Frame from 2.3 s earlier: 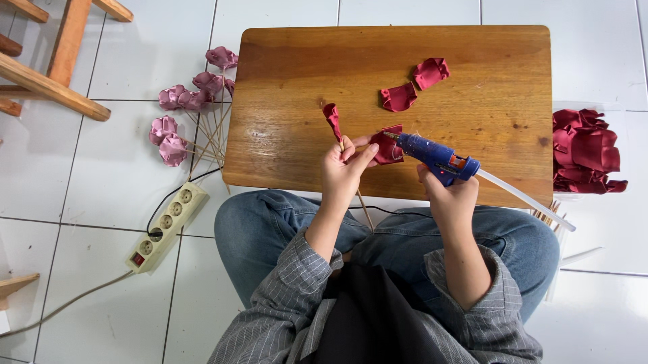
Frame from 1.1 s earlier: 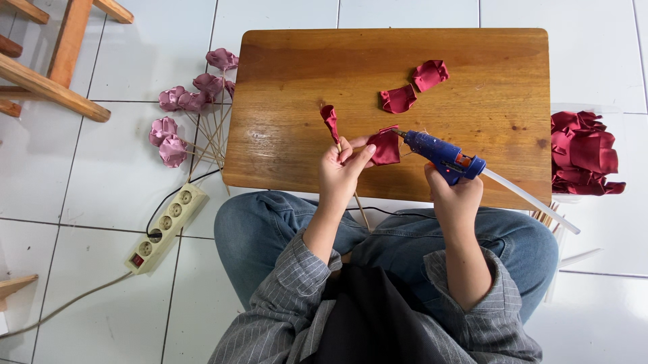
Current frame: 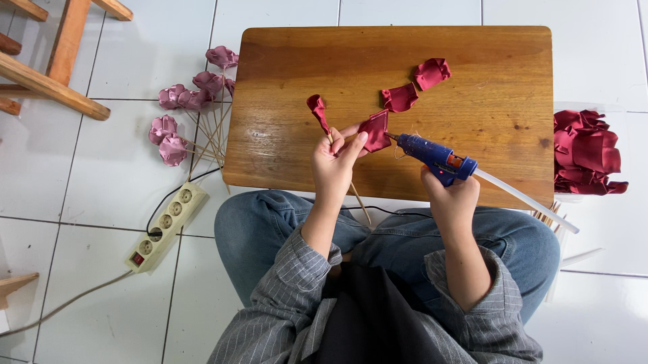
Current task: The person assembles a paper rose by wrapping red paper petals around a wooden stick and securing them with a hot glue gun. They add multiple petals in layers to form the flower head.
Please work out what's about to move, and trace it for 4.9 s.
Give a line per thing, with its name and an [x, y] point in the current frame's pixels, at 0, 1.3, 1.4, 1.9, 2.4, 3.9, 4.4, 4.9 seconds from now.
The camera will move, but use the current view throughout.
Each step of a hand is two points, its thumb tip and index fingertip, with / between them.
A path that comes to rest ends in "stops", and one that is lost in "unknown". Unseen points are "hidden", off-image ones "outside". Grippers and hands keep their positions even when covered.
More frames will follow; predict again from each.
blue hot glue gun: [435, 158] [421, 164] [420, 164] [478, 135] [481, 132] stops
red rose bud on wooden stick: [320, 113] [314, 109] [311, 109] [317, 112] [318, 112] [376, 121] [359, 151] [368, 161]
red satin petal: [375, 132] [370, 123] [370, 123] [372, 131] [374, 139] [411, 192] [411, 179] [409, 177]
left hand: [365, 132]/[338, 154] [362, 125]/[337, 147] [360, 125]/[336, 147] [362, 131]/[336, 153] [363, 141]/[334, 158] [397, 162]/[378, 166] [350, 163]/[370, 187] [360, 176]/[371, 186]
right hand: [430, 170]/[433, 185] [416, 175]/[426, 193] [414, 175]/[427, 194] [473, 151]/[486, 148] [459, 167]/[513, 157] [418, 190]/[410, 172] [422, 180]/[424, 174] [423, 178]/[426, 178]

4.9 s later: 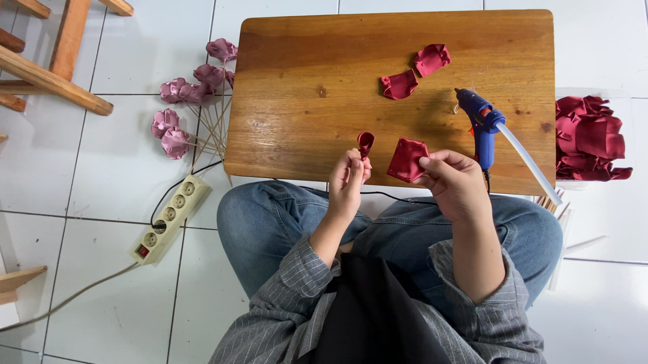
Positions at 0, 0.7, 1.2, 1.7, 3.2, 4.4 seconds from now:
red rose bud on wooden stick: [366, 145] [379, 159] [383, 163] [386, 165] [406, 180] [407, 188]
red satin petal: [407, 161] [403, 170] [399, 174] [401, 174] [411, 181] [409, 186]
left hand: [358, 160]/[369, 171] [376, 171]/[383, 178] [377, 173]/[382, 179] [378, 174]/[384, 180] [389, 181]/[391, 186] [393, 184]/[397, 190]
right hand: [421, 161]/[424, 162] [418, 168]/[424, 176] [415, 170]/[422, 181] [414, 170]/[425, 181] [423, 175]/[433, 186] [424, 180]/[434, 191]

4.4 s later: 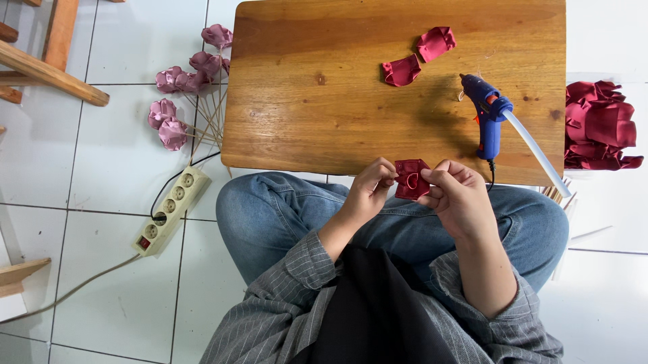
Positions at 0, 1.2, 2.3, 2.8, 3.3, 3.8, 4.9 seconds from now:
red rose bud on wooden stick: [409, 180] [409, 169] [410, 171] [411, 174] [416, 177] [421, 177] [433, 181]
red satin petal: [411, 178] [416, 176] [414, 178] [414, 179] [420, 174] [424, 174] [429, 174]
right hand: [426, 171]/[436, 183] [401, 180]/[407, 174] [398, 179]/[406, 179] [396, 180]/[408, 167] [398, 186]/[412, 173] [401, 186]/[411, 179] [413, 176]/[415, 183]

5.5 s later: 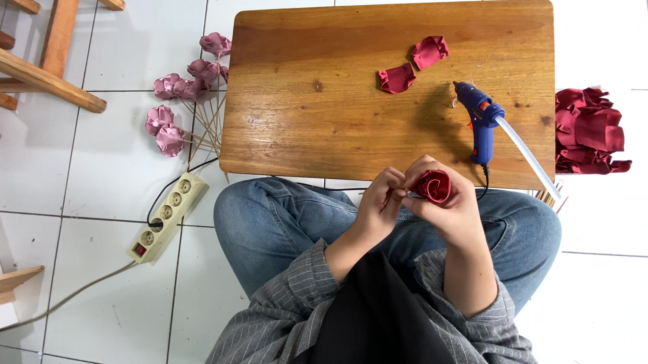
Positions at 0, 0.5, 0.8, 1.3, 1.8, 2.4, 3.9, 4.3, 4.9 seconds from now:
red rose bud on wooden stick: [432, 187] [436, 195] [436, 199] [439, 204] [436, 198] [431, 195] [426, 171] stops
left hand: [404, 186]/[403, 196] [407, 191]/[408, 200] [404, 189]/[403, 200] [409, 188]/[405, 202] [406, 188]/[404, 199] [406, 192]/[404, 197] [404, 182]/[401, 185] stops
right hand: [396, 201]/[407, 189] [395, 197]/[413, 190] [391, 191]/[413, 193] [396, 185]/[414, 199] [396, 184]/[411, 190] [439, 188]/[427, 182] [420, 186]/[432, 178] [422, 184]/[430, 180] [413, 184]/[433, 176]

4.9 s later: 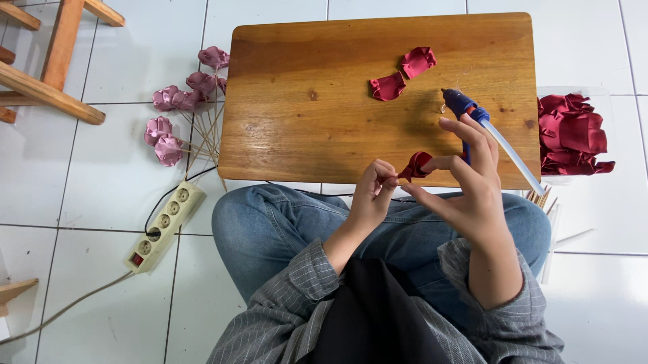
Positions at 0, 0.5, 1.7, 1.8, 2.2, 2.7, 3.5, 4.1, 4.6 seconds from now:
red rose bud on wooden stick: [415, 167] [415, 166] [404, 170] [404, 170] [397, 165] [395, 170] [394, 174] stops
right hand: [406, 180]/[424, 171] [404, 171]/[420, 172] [403, 176]/[411, 174] [403, 176]/[409, 175] [381, 189]/[404, 161] [376, 182]/[387, 165] [378, 183]/[382, 173] [377, 187]/[384, 174] [377, 184]/[379, 178]

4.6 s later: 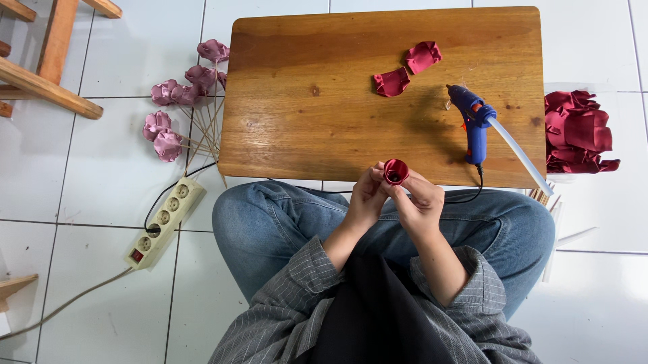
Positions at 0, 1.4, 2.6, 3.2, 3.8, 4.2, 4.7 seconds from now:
blue hot glue gun: [473, 109] [473, 109] [474, 115] [420, 162] stops
red rose bud on wooden stick: [395, 172] [340, 159] [324, 139] [317, 139] [325, 139] stops
red satin petal: [423, 57] [400, 107] [374, 153] [364, 147] [371, 149] stops
left hand: [392, 181]/[390, 183] [369, 171]/[361, 168] [368, 152]/[339, 180] [356, 147]/[331, 176] [363, 147]/[339, 177] stops
right hand: [381, 182]/[384, 176] [406, 106]/[409, 92] [458, 135]/[474, 136] [403, 168]/[418, 182] [404, 167]/[417, 188] stops

